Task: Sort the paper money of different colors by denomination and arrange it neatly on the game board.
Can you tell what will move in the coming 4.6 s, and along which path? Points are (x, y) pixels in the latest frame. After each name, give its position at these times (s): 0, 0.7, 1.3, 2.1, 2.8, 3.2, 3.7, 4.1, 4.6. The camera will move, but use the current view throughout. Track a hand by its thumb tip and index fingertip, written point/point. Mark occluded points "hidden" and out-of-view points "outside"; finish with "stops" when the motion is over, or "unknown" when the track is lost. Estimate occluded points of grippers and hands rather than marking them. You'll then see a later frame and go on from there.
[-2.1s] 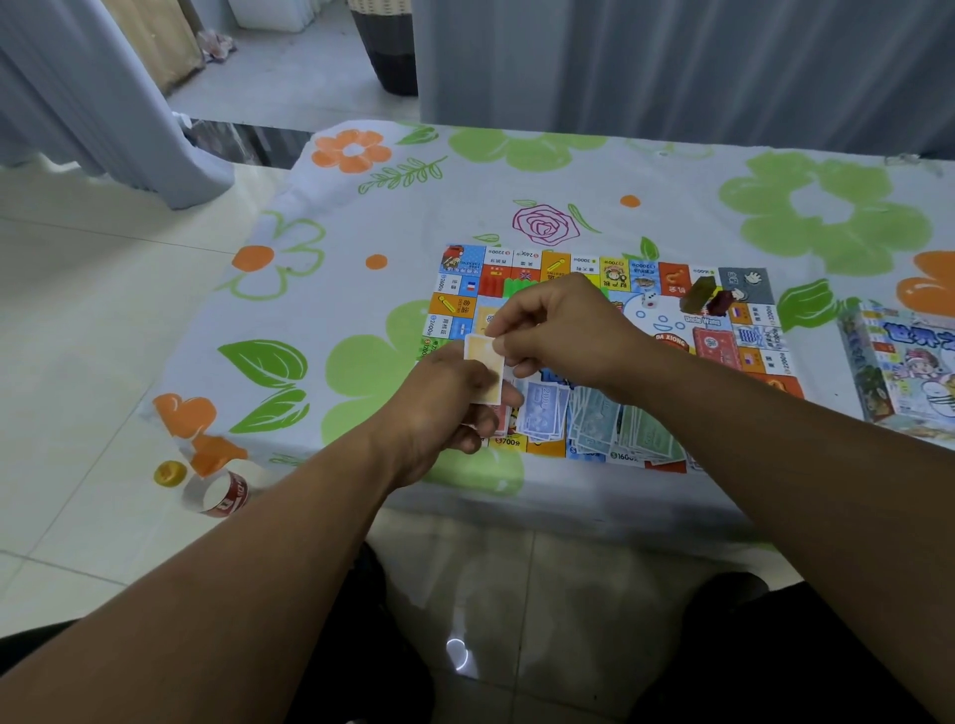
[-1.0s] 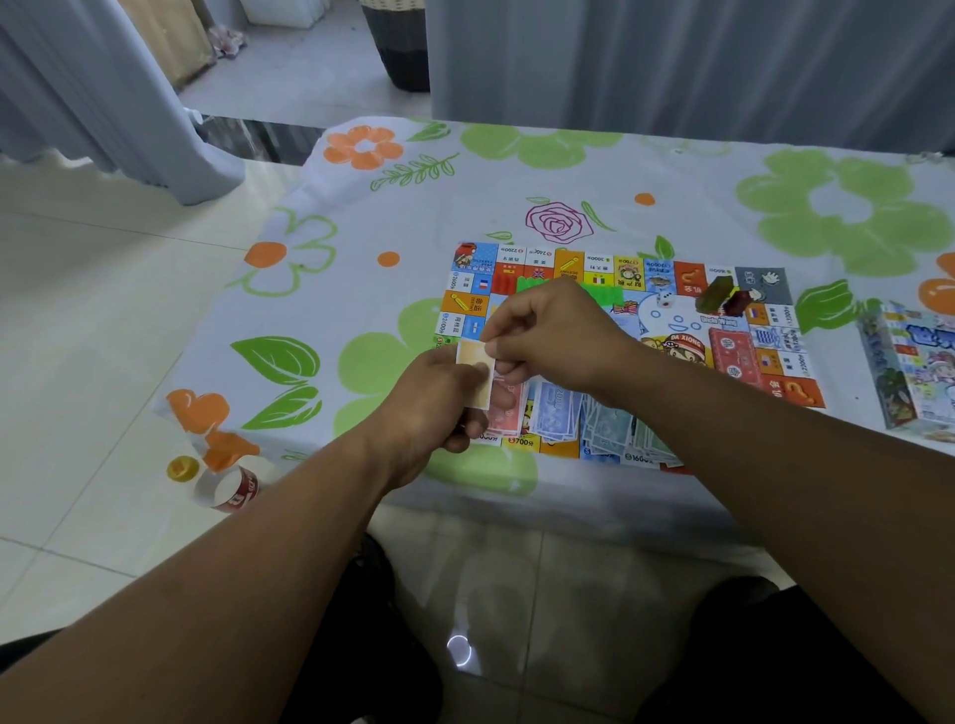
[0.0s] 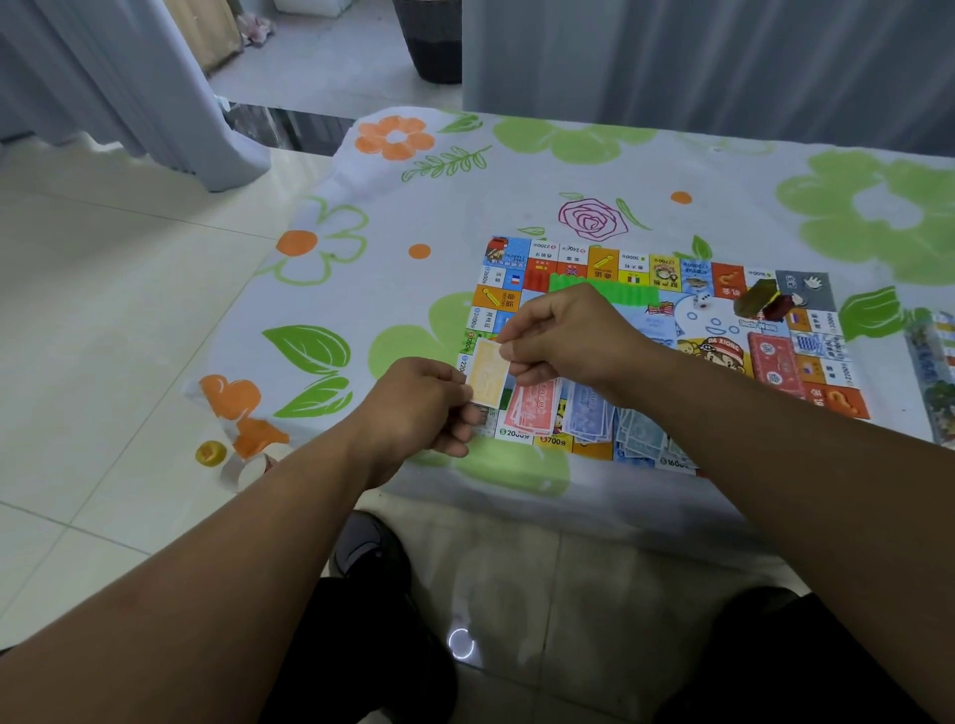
orange play money stack: (488, 373) (486, 372) (479, 381) (475, 384) (472, 385) (473, 386) (473, 385) (482, 369) (482, 369)
left hand: (464, 391)/(474, 404) (457, 388)/(471, 378) (453, 400)/(462, 387) (456, 404)/(464, 399) (448, 398)/(471, 391) (449, 397)/(470, 396) (452, 395)/(470, 397) (443, 406)/(467, 397) (506, 416)/(522, 411)
right hand: (508, 356)/(506, 348) (508, 357)/(507, 350) (502, 372)/(504, 362) (483, 376)/(488, 359) (497, 368)/(496, 358) (491, 369)/(493, 361) (494, 367)/(494, 363) (531, 341)/(532, 343) (560, 384)/(553, 371)

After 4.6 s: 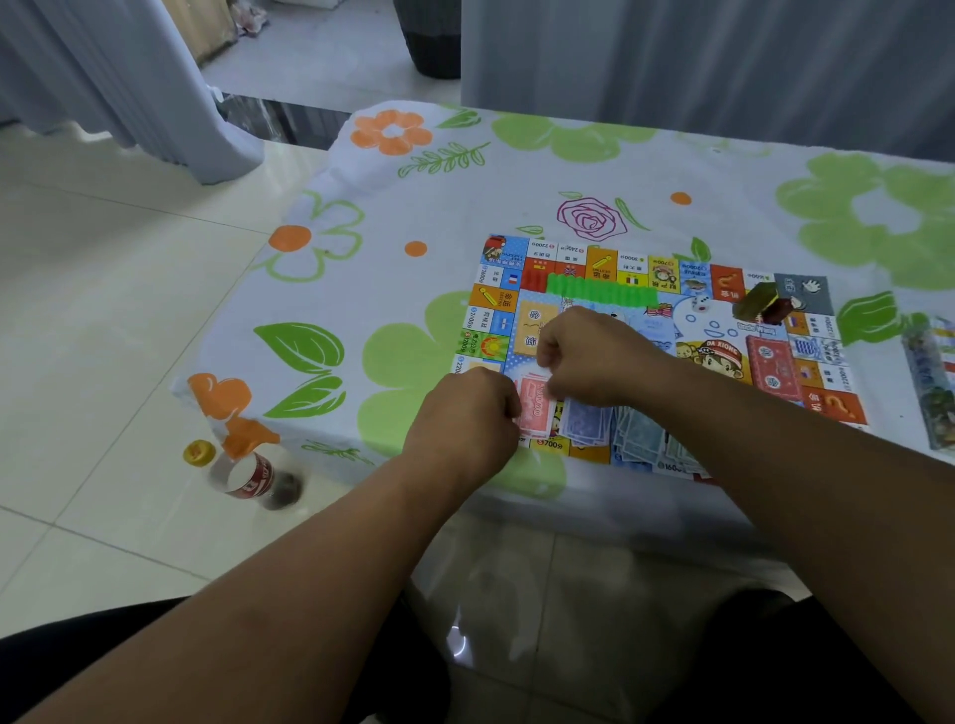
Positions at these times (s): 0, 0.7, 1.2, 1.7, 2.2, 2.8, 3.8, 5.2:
pink-red play money stack: (533, 405) (530, 409) (530, 411) (530, 414) (532, 413) (557, 403) (642, 354) (624, 332)
left hand: (502, 419)/(519, 413) (498, 421)/(521, 420) (498, 419)/(519, 422) (498, 421)/(520, 421) (498, 427)/(520, 428) (550, 411)/(574, 401) (596, 373)/(609, 327) (572, 375)/(615, 362)
right hand: (558, 386)/(550, 373) (541, 399)/(551, 389) (536, 403)/(550, 383) (536, 404)/(547, 392) (537, 405)/(552, 382) (547, 384)/(538, 379) (568, 292)/(584, 332) (607, 325)/(599, 313)

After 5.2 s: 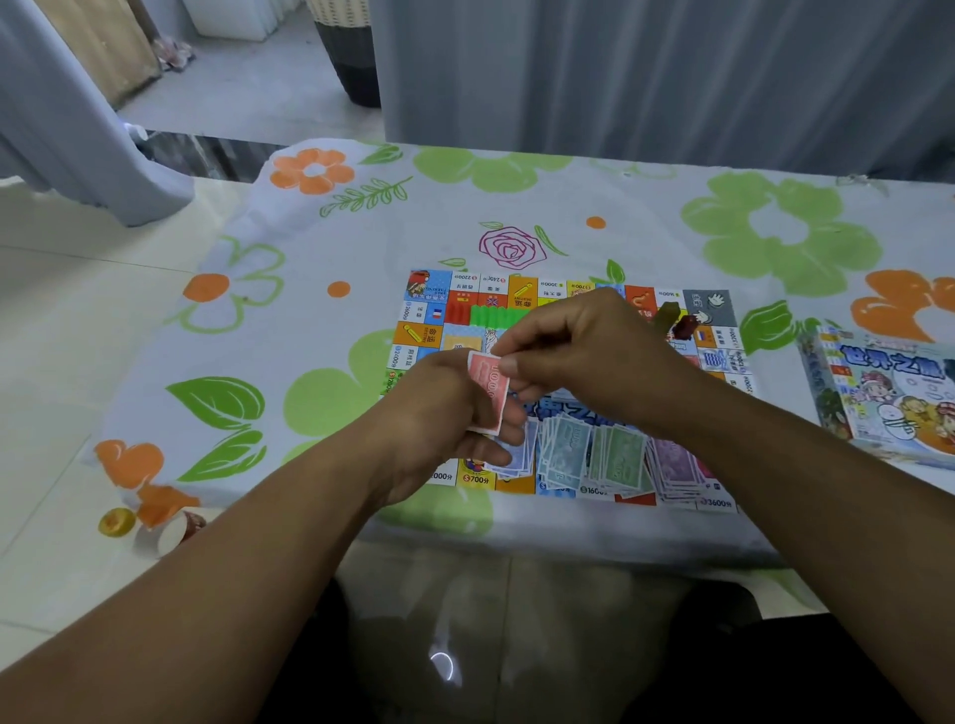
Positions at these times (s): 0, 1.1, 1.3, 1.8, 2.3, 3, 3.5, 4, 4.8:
pink-red play money stack: (486, 393) (468, 406) (460, 406) (454, 414) (455, 422) (457, 428) (456, 426) (450, 430) (457, 434)
left hand: (481, 416)/(521, 400) (467, 402)/(498, 393) (462, 408)/(489, 396) (440, 423)/(473, 409) (422, 470)/(455, 458) (467, 500)/(475, 468) (469, 494)/(474, 466) (467, 499)/(469, 478) (518, 522)/(523, 490)
right hand: (509, 364)/(500, 354) (482, 382)/(477, 375) (478, 381)/(475, 371) (469, 397)/(473, 385) (469, 417)/(473, 410) (460, 414)/(466, 410) (465, 423)/(468, 403) (464, 418)/(461, 409) (503, 458)/(503, 409)

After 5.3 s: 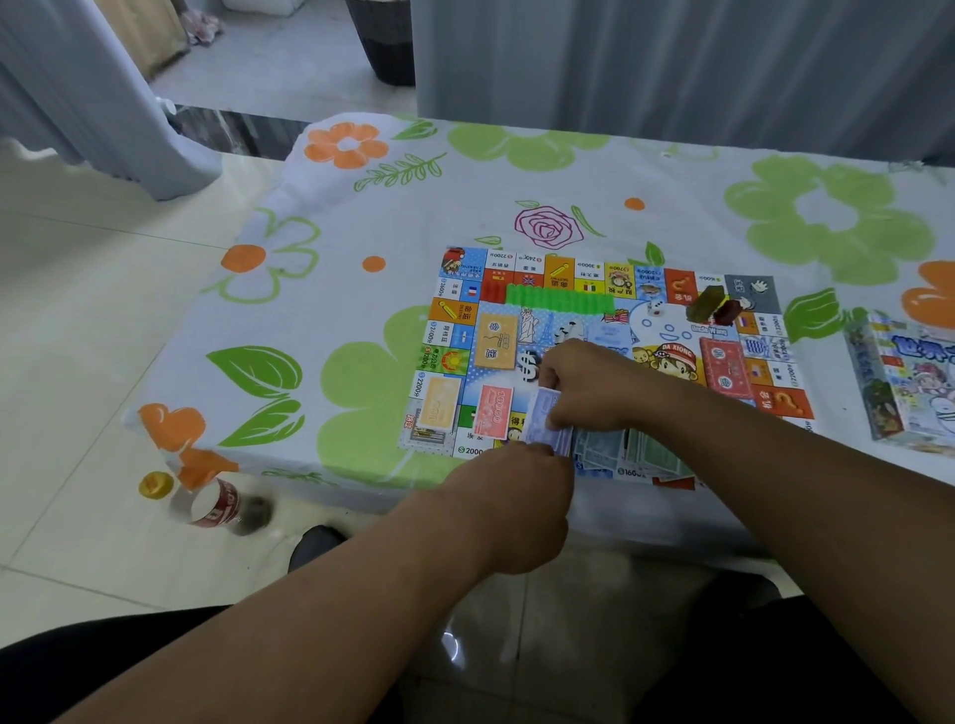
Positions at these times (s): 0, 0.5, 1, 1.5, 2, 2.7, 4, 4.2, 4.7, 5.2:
blue-violet play money stack: (546, 419) (550, 420) (561, 392) (589, 389) (583, 374) (568, 373) (568, 380) stops
left hand: (563, 502)/(559, 474) (566, 502)/(561, 477) (562, 426)/(578, 406) (593, 409)/(608, 395) (569, 400)/(602, 395) (568, 391)/(586, 380) (568, 386)/(596, 398) (572, 384)/(598, 397) (563, 392)/(589, 396) (564, 391)/(592, 400)
right hand: (550, 425)/(559, 399) (556, 411)/(558, 400) (553, 391)/(548, 374) (544, 325)/(581, 363) (555, 323)/(580, 357) (580, 340)/(570, 337) (582, 349)/(574, 344) (584, 354)/(570, 347) (577, 349)/(570, 343) (582, 359)/(573, 351)

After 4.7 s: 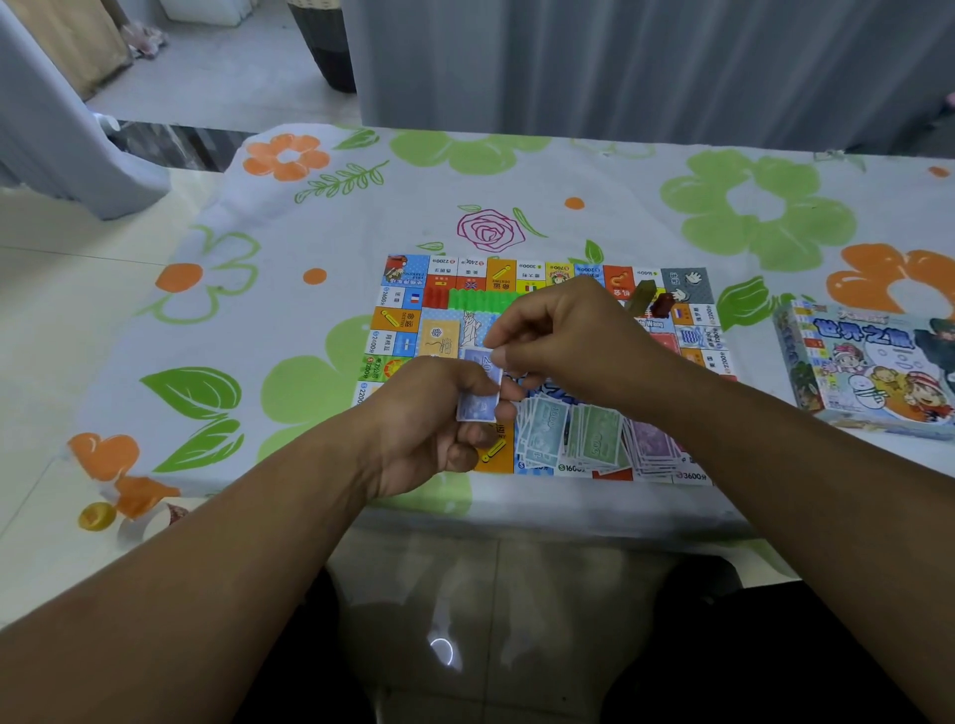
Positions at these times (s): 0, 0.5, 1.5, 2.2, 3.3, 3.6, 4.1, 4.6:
blue-violet play money stack: (479, 385) (481, 387) (484, 388) (479, 397) (479, 421) stops
left hand: (491, 395)/(516, 398) (493, 394)/(519, 401) (472, 400)/(474, 393) (467, 415)/(477, 411) (443, 458)/(475, 450) (477, 482)/(497, 462) (497, 496)/(494, 464) (500, 491)/(498, 452)
right hand: (502, 352)/(496, 346) (507, 362)/(498, 354) (503, 372)/(498, 357) (492, 381)/(493, 367) (491, 403)/(492, 393) (492, 400)/(495, 393) (498, 399)/(493, 395) (487, 407)/(495, 389)

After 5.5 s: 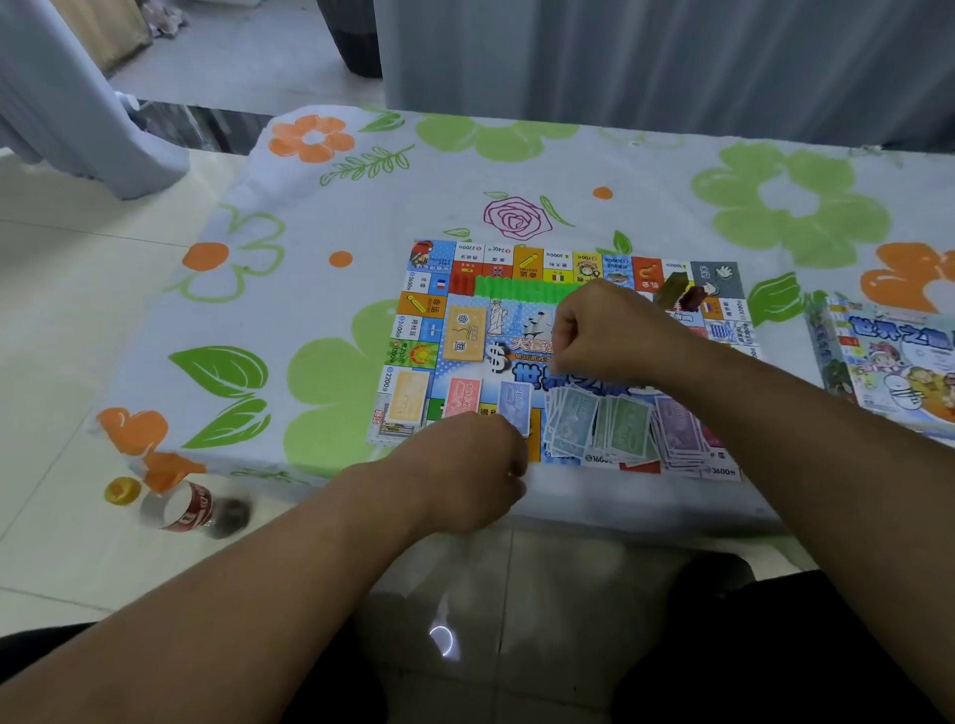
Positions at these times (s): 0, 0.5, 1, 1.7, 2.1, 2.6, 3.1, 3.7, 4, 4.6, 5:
light teal play money stack: (571, 421) (576, 418) (574, 417) (574, 415) (588, 387) (579, 382) (572, 379) (569, 378) (579, 370) (570, 389) (573, 366)
left hand: (526, 470)/(523, 467) (575, 489)/(571, 466) (576, 485)/(570, 468) (574, 486)/(573, 464) (496, 385)/(511, 374) (499, 397)/(490, 372) (496, 394)/(497, 358) (508, 414)/(505, 420) (501, 391)/(486, 364) (546, 405)/(566, 398) (550, 389)/(579, 374)
right hand: (558, 365)/(563, 358) (574, 418)/(573, 387) (574, 421)/(567, 390) (580, 422)/(582, 398) (594, 385)/(586, 372) (587, 377)/(575, 364) (582, 378)/(574, 367) (580, 382)/(577, 362) (592, 372)/(593, 355) (566, 395)/(547, 372) (567, 356)/(563, 335)

